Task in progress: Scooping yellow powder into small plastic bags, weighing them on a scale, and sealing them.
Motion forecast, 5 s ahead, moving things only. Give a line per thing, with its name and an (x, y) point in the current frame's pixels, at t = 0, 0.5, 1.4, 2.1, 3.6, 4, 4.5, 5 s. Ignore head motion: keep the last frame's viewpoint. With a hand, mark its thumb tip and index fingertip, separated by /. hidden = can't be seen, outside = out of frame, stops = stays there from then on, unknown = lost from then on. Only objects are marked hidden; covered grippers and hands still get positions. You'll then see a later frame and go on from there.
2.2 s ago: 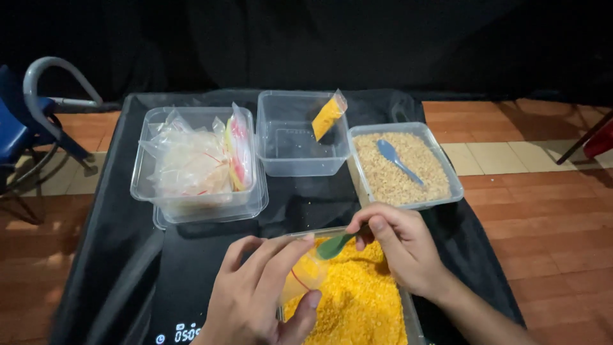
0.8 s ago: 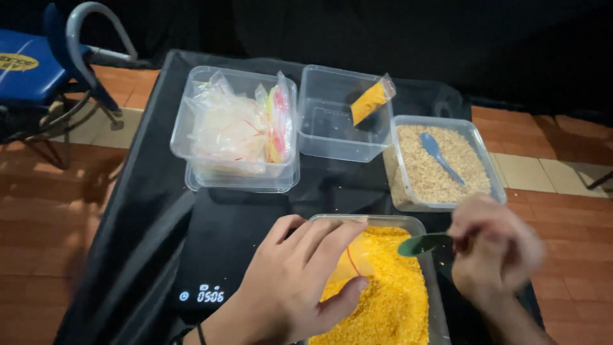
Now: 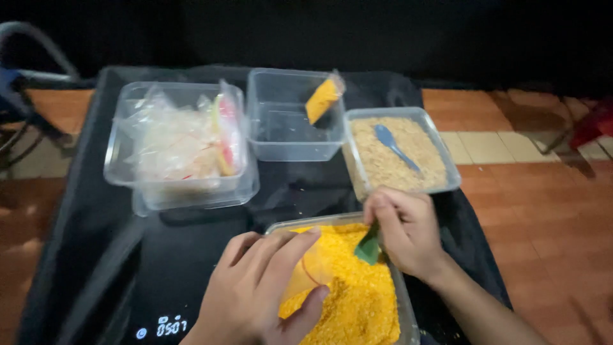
green plastic spoon: (373, 237) (381, 223) (380, 233) (379, 223) (369, 234) (366, 224) (369, 230) (361, 256)
right hand: (376, 193)/(371, 225) (407, 179)/(385, 211) (410, 201)/(387, 220) (417, 189)/(393, 204) (402, 224)/(391, 222) (381, 203)/(374, 212) (383, 209)/(371, 218) (385, 251)/(366, 240)

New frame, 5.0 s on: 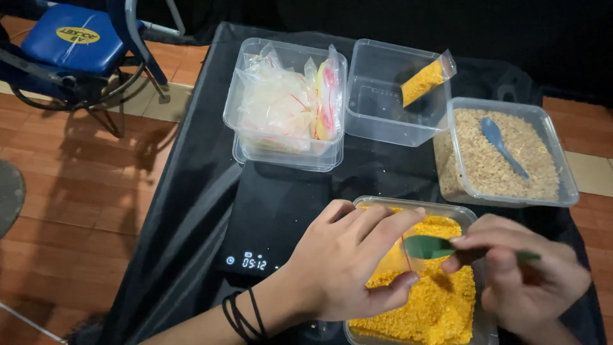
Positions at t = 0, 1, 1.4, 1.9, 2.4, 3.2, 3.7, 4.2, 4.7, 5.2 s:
green plastic spoon: (455, 249) (474, 224) (488, 231) (463, 220) (479, 228) (454, 211) (488, 239) (435, 226) (497, 217) (464, 224)
small open zip bag with red line and yellow powder: (397, 257) (399, 251) (401, 250) (401, 248) (402, 246) (415, 262) (409, 258) (393, 251) (402, 258) (400, 261)
left hand: (412, 274)/(418, 217) (417, 269)/(418, 211) (418, 271)/(419, 211) (417, 266)/(416, 213) (416, 261)/(417, 209) (431, 282)/(430, 230) (426, 273)/(425, 228) (409, 261)/(399, 237) (423, 276)/(409, 238) (421, 279)/(407, 234)
right hand: (491, 250)/(461, 234) (510, 192)/(480, 215) (552, 228)/(498, 223) (493, 196)/(459, 214) (541, 236)/(489, 225) (486, 198)/(460, 206) (575, 282)/(517, 250) (459, 213)/(434, 218) (550, 212)/(510, 206) (500, 221)/(466, 215)

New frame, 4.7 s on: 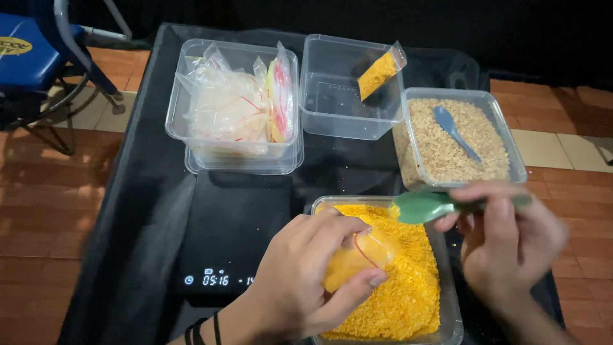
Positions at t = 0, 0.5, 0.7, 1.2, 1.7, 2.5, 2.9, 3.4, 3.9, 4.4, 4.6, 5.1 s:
green plastic spoon: (448, 205) (417, 215) (398, 222) (453, 208) (420, 219) (415, 269) (420, 217) (407, 219) (429, 201) (425, 211) (412, 219) (418, 208)
small open zip bag with red line and yellow powder: (358, 258) (356, 261) (355, 261) (358, 258) (358, 260) (353, 277) (356, 271) (355, 270) (353, 268) (348, 267) (343, 266) (350, 266)
left hand: (377, 274)/(364, 236) (377, 277)/(363, 232) (375, 281)/(360, 231) (378, 274)/(367, 233) (380, 283)/(366, 232) (379, 298)/(365, 244) (375, 291)/(366, 238) (376, 291)/(368, 235) (382, 284)/(369, 236) (375, 285)/(364, 237) (364, 289)/(356, 235) (379, 283)/(366, 236)
right hand: (494, 196)/(460, 193) (449, 210)/(419, 206) (415, 210)/(396, 214) (508, 201)/(471, 198) (436, 195)/(414, 208) (470, 302)/(436, 271) (432, 191)/(416, 210) (427, 195)/(405, 212) (461, 179)/(433, 189) (448, 194)/(418, 210) (423, 197)/(405, 216) (445, 178)/(421, 196)

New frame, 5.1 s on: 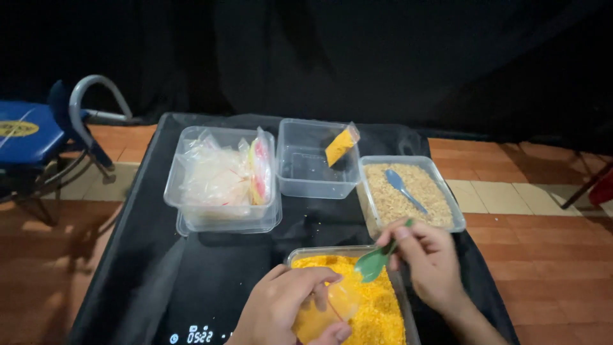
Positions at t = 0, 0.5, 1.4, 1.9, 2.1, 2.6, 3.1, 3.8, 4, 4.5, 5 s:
green plastic spoon: (381, 255) (398, 256) (378, 277) (399, 247) (384, 259) (396, 258) (394, 263) (396, 245) (383, 269) (365, 264) (406, 255)
left hand: (350, 322)/(339, 281) (347, 321)/(342, 281) (356, 302)/(334, 300) (343, 308)/(337, 281) (341, 316)/(335, 278) (347, 318)/(342, 283) (346, 315)/(342, 283) (349, 314)/(340, 278) (352, 315)/(339, 278) (351, 314)/(342, 282) (358, 323)/(344, 285)
right hand: (397, 228)/(382, 245) (422, 241)/(400, 250) (427, 292)/(393, 279) (409, 224)/(392, 242) (389, 240)/(381, 258) (414, 226)/(394, 247) (431, 248)/(399, 254) (420, 215)/(398, 237) (421, 265)/(387, 263) (370, 249)/(361, 263) (426, 230)/(408, 247)

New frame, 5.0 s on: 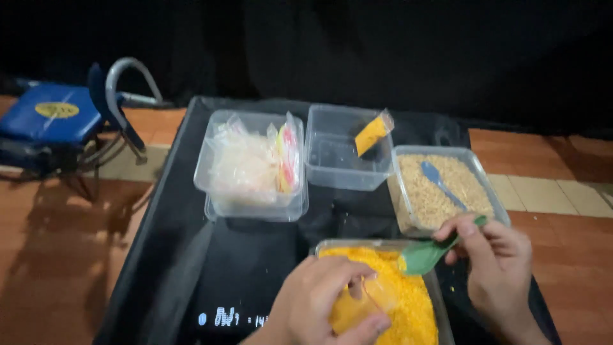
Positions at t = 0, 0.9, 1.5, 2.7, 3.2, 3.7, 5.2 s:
green plastic spoon: (439, 248) (443, 259) (410, 272) (438, 237) (435, 243) (414, 254) (425, 246)
small open zip bag with red line and yellow powder: (360, 303) (362, 307) (362, 307) (357, 275) (356, 281) (359, 283) (361, 289)
left hand: (387, 317)/(372, 276) (385, 327)/(373, 283) (387, 325)/(372, 281) (373, 284)/(364, 252) (373, 293)/(363, 258) (375, 297)/(366, 257) (379, 303)/(366, 263)
right hand: (463, 223)/(441, 239) (479, 238)/(451, 247) (417, 254)/(406, 267) (460, 214)/(438, 228) (461, 224)/(437, 230) (428, 234)/(412, 245) (456, 228)/(430, 236)

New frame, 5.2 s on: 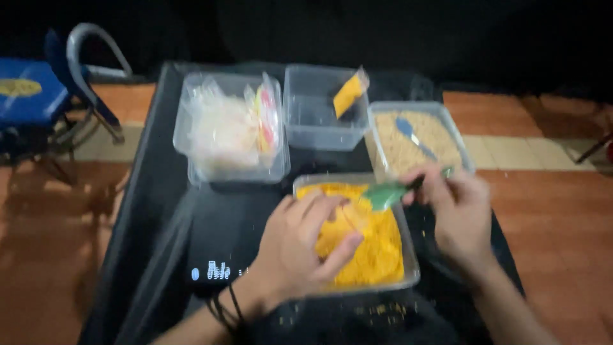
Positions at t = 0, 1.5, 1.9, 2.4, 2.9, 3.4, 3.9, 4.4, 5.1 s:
green plastic spoon: (400, 189) (421, 191) (390, 192) (377, 188) (375, 190) (406, 178) (390, 197) (381, 196) (396, 191)
small open zip bag with red line and yellow powder: (342, 227) (343, 222) (342, 218) (342, 216) (340, 214) (339, 213) (339, 214) (338, 210) (340, 217)
left hand: (358, 236)/(346, 206) (359, 231)/(347, 203) (358, 226)/(348, 200) (358, 224)/(347, 199) (356, 222)/(342, 194) (353, 220)/(342, 193) (353, 223)/(341, 195) (349, 220)/(339, 191) (355, 222)/(349, 198)
right hand: (427, 169)/(405, 180) (448, 174)/(425, 181) (398, 172)/(389, 189) (384, 171)/(373, 182) (381, 175)/(371, 186) (429, 159)/(408, 169) (401, 180)/(388, 192) (389, 176)/(380, 193) (432, 200)/(404, 187)

